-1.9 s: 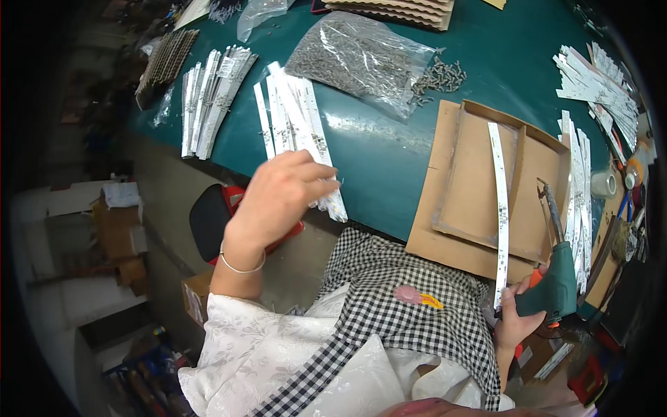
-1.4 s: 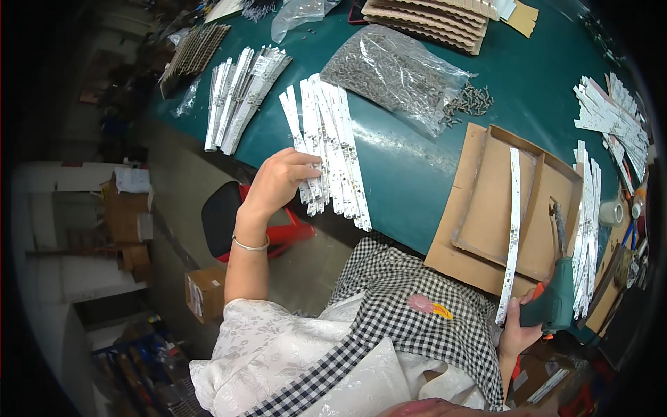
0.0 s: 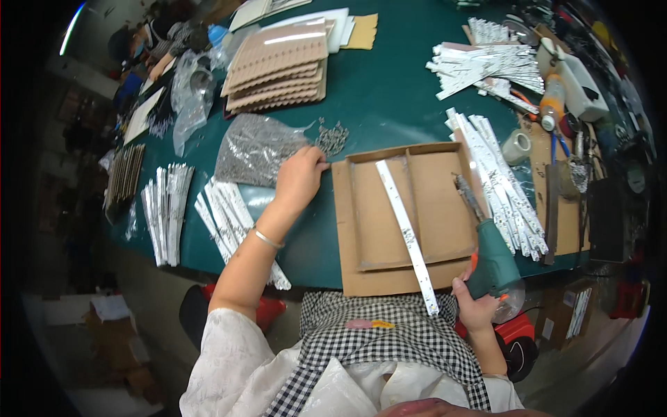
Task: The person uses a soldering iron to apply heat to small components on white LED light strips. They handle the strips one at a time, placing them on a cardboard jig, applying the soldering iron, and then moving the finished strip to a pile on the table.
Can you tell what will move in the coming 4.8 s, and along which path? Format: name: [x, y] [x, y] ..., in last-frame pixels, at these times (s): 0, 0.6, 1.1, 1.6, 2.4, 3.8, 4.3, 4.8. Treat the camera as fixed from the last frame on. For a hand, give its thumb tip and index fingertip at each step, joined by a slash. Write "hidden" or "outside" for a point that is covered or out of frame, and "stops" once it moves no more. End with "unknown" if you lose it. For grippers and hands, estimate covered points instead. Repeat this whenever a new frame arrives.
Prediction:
green soldering gun: [493, 250] [485, 230] [471, 240] [476, 222] [481, 250] [462, 253] [465, 243] [461, 239]
small wire-lead component: [325, 160] [410, 266] [424, 272] [421, 270] [421, 271] [401, 231] stops
left hand: [323, 163]/[322, 157] [406, 270]/[403, 259] [422, 281]/[418, 269] [414, 278]/[413, 268] [413, 271]/[415, 265] [392, 230]/[396, 226] stops
right hand: [454, 281]/[471, 258] [435, 275]/[456, 245] [427, 273]/[442, 269] [423, 273]/[450, 227] [425, 277]/[441, 268] [426, 293]/[434, 267] [427, 291]/[436, 265] [428, 290]/[438, 262]

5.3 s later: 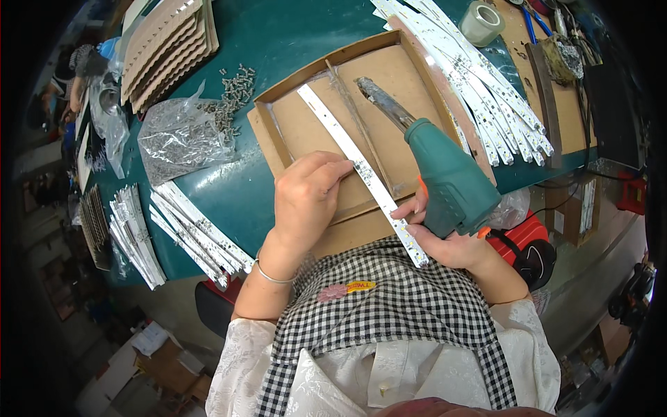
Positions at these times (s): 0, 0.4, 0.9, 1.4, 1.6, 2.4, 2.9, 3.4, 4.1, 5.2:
green soldering gun: [436, 154] [437, 152] [488, 189] [478, 188] [476, 189] [539, 156] [505, 133] [488, 128] [528, 126] [455, 144]
white LED strip: [366, 173] [367, 173] [368, 170] [368, 170] [368, 170] [368, 170] [368, 170] [365, 163] [173, 242] hidden
white LED strip: hidden hidden hidden hidden hidden hidden hidden hidden [402, 115] [355, 162]
left hand: [336, 170]/[348, 164] [345, 172]/[352, 164] [349, 169]/[349, 163] [346, 169]/[348, 163] [347, 168]/[349, 162] [346, 168]/[347, 163] [337, 182]/[339, 169] [395, 240]/[408, 220] [213, 258]/[215, 246] [218, 223]/[216, 208]
right hand: [411, 226]/[414, 195] [414, 224]/[411, 188] [470, 251]/[476, 189] [463, 246]/[468, 195] [462, 245]/[470, 191] [495, 227]/[510, 162] [487, 164]/[507, 139] [486, 163]/[504, 131] [477, 189]/[501, 133] [418, 202]/[436, 159]

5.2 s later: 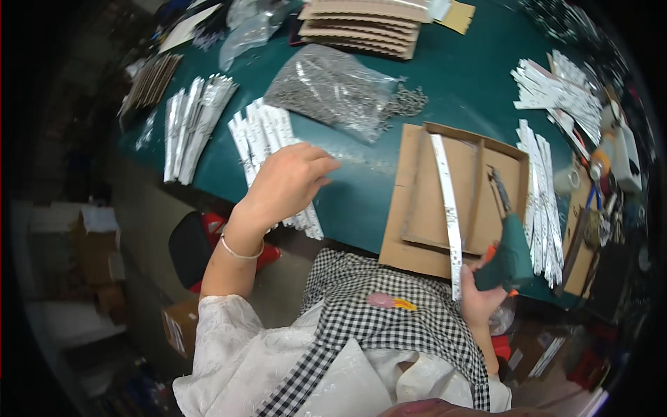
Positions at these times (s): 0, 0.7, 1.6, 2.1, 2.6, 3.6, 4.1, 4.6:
green soldering gun: [512, 243] [511, 240] [485, 244] [489, 248] [507, 239] [495, 244] [488, 244] [508, 253]
small wire-lead component: hidden [383, 110] [433, 203] [449, 216] [464, 245] [448, 214] stops
left hand: [323, 178]/[333, 167] [373, 129]/[374, 127] [424, 203]/[426, 200] [443, 215]/[443, 214] [463, 240]/[461, 239] [436, 211]/[441, 207] stops
right hand: [465, 267]/[495, 245] [483, 263]/[502, 247] [447, 275]/[469, 250] [454, 272]/[469, 259] [461, 253]/[467, 247] [457, 271]/[474, 250] [455, 279]/[481, 250] [474, 287]/[490, 260]

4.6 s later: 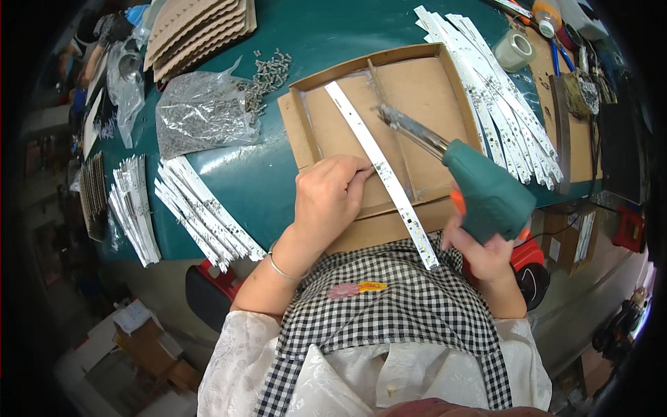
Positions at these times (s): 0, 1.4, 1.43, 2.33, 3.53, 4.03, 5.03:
green soldering gun: [475, 175] [491, 199] [498, 198] [557, 193] [505, 118] [569, 137] [493, 173]
white LED strip: [386, 173] [386, 173] [386, 173] [386, 173] [194, 231] hidden hidden
left hand: [362, 169]/[366, 165] [364, 169]/[366, 167] [364, 169]/[366, 168] [357, 186]/[360, 171] [236, 260]/[239, 246] [223, 245]/[226, 232] [253, 187]/[252, 168]
right hand: [447, 235]/[456, 193] [473, 254]/[480, 208] [477, 252]/[485, 205] [516, 249]/[528, 193] [504, 155]/[520, 125] [527, 167]/[547, 147] [440, 228]/[471, 184]

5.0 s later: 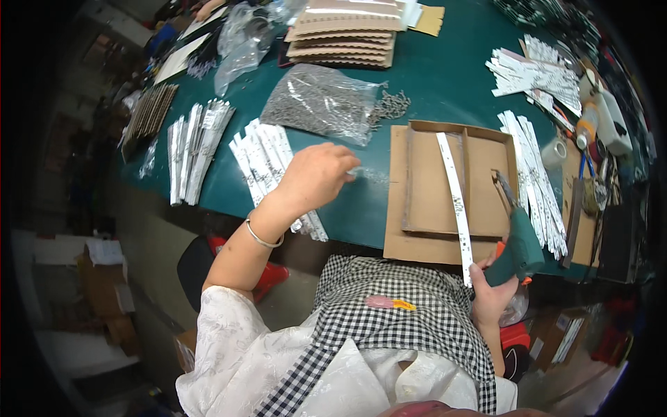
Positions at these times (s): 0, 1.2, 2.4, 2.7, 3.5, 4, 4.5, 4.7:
green soldering gun: [521, 235] [540, 223] [532, 215] [517, 199] [502, 207] [503, 212] [488, 206] [487, 204]
small wire-lead component: hidden [383, 123] [441, 203] [466, 227] [459, 236] [449, 200] stops
left hand: [347, 178]/[354, 164] [380, 129]/[379, 127] [434, 202]/[433, 196] [459, 224]/[458, 220] [455, 238]/[456, 228] [442, 199]/[446, 194] [441, 202]/[446, 198] [440, 204]/[447, 200]
right hand: [472, 268]/[503, 241] [497, 250]/[526, 226] [484, 248]/[514, 216] [470, 237]/[487, 212] [461, 238]/[471, 225] [466, 247]/[480, 228] [472, 235]/[484, 217] [473, 232]/[483, 216]

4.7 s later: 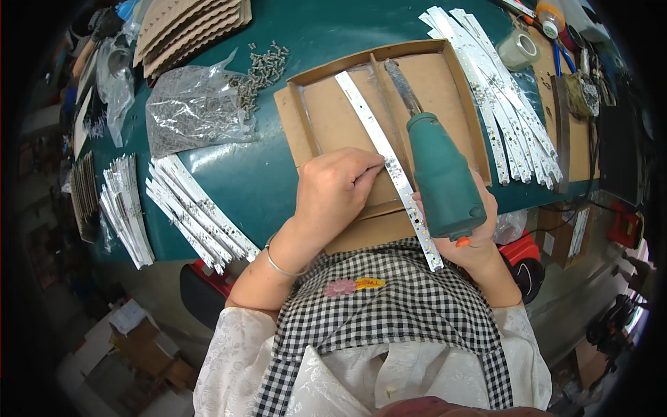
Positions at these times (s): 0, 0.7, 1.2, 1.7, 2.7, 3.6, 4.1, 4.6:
green soldering gun: [435, 154] [452, 148] stops
right hand: [424, 197]/[432, 175] [428, 217]/[442, 171] [426, 219]/[441, 172] [427, 216]/[442, 171] [427, 209]/[434, 178] [432, 202]/[436, 180] [428, 203]/[433, 186] [427, 202]/[433, 185]

